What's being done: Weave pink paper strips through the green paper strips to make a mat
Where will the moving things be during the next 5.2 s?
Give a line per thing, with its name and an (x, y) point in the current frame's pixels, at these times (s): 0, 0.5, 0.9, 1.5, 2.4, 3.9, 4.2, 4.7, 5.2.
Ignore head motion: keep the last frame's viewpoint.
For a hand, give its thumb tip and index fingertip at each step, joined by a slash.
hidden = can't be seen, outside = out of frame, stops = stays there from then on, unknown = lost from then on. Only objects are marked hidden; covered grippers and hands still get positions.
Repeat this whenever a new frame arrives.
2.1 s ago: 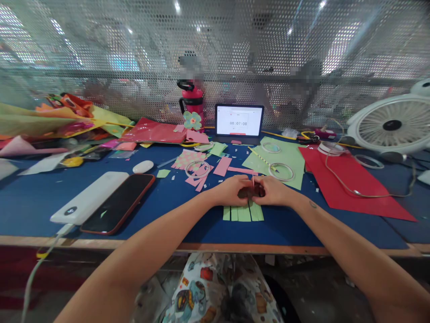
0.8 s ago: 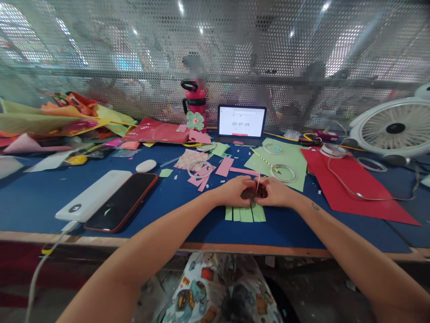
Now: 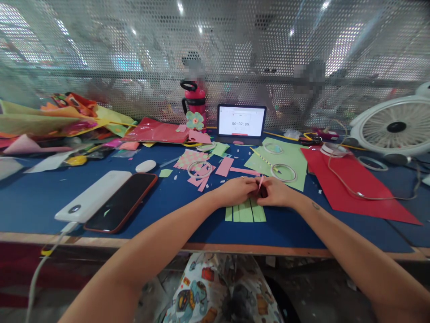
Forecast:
pink paper strip: (260, 184) (261, 180) (256, 184) (258, 184) (255, 187) (241, 191) (247, 188) (241, 194) (240, 193)
left hand: (252, 194)/(255, 196) (250, 193)/(254, 195) (249, 193)/(251, 195) (248, 194)/(254, 195) (247, 193)/(251, 195) (232, 179)/(235, 182) (223, 177)/(226, 179) (220, 176)/(223, 178) (207, 182)/(209, 186)

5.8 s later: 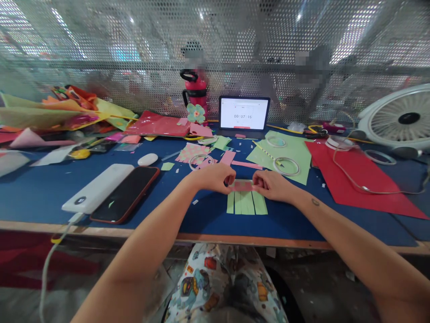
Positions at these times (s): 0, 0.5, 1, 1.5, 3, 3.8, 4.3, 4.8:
left hand: (228, 191)/(229, 187) (234, 190)/(234, 186) (236, 190)/(233, 187) (230, 185)/(228, 184) (243, 191)/(242, 192) (247, 191)/(246, 191) (246, 192)/(248, 193) (243, 193)/(242, 194)

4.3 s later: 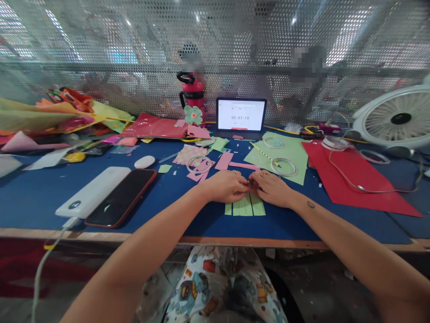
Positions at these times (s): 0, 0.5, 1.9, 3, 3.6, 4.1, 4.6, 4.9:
pink paper strip: (246, 188) (246, 187) (245, 187) (242, 186) (243, 182) (251, 182) (252, 177) (251, 178)
right hand: (255, 188)/(251, 185) (256, 184)/(254, 186) (255, 191)/(252, 189) (247, 189)/(249, 189) (248, 189)/(251, 188) (249, 184)/(252, 188) (249, 180)/(257, 192) (248, 179)/(257, 192)

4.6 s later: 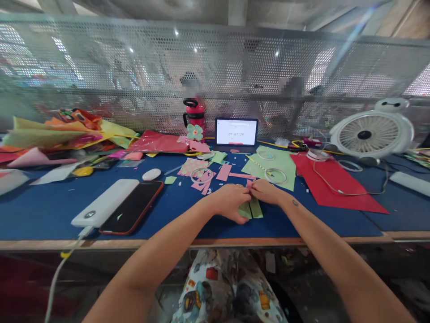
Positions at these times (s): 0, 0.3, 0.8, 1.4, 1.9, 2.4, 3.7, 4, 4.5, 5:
pink paper strip: (249, 185) (249, 186) (249, 185) (248, 185) (249, 186) (248, 185) (248, 185) (248, 185) (242, 186) (235, 187)
green paper strip: (254, 208) (253, 208) (254, 208) (254, 207) (254, 208) (254, 208) (253, 205) (251, 200) (243, 186) (243, 183)
left hand: (246, 220)/(245, 205) (246, 217)/(241, 208) (246, 216)/(241, 208) (247, 218)/(241, 211) (248, 223)/(242, 214) (247, 217)/(241, 212) (246, 216)/(242, 219) (245, 213)/(243, 218) (238, 183)/(238, 184) (243, 177)/(240, 177)

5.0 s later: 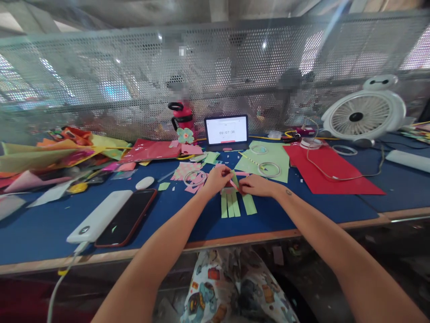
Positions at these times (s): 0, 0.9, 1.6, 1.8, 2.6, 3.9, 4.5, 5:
pink paper strip: (228, 186) (234, 190) stops
green paper strip: (235, 181) (239, 186) (239, 194) (241, 204) stops
thin white tape roll: (194, 178) hidden hidden hidden hidden (194, 174) (225, 171) (226, 171)
left hand: (234, 175)/(232, 175) (233, 195)/(231, 193) (233, 196)/(232, 193) (232, 199)/(233, 192) (233, 194)/(234, 192) (205, 181)/(200, 183) (232, 182)/(230, 183) (232, 184)/(231, 185)
right hand: (242, 188)/(244, 194) (243, 193)/(243, 193) (244, 194)/(241, 196) (246, 196)/(243, 193) (246, 193)/(243, 192) (249, 177)/(249, 179) (238, 178)/(238, 174) (239, 176)/(239, 177)

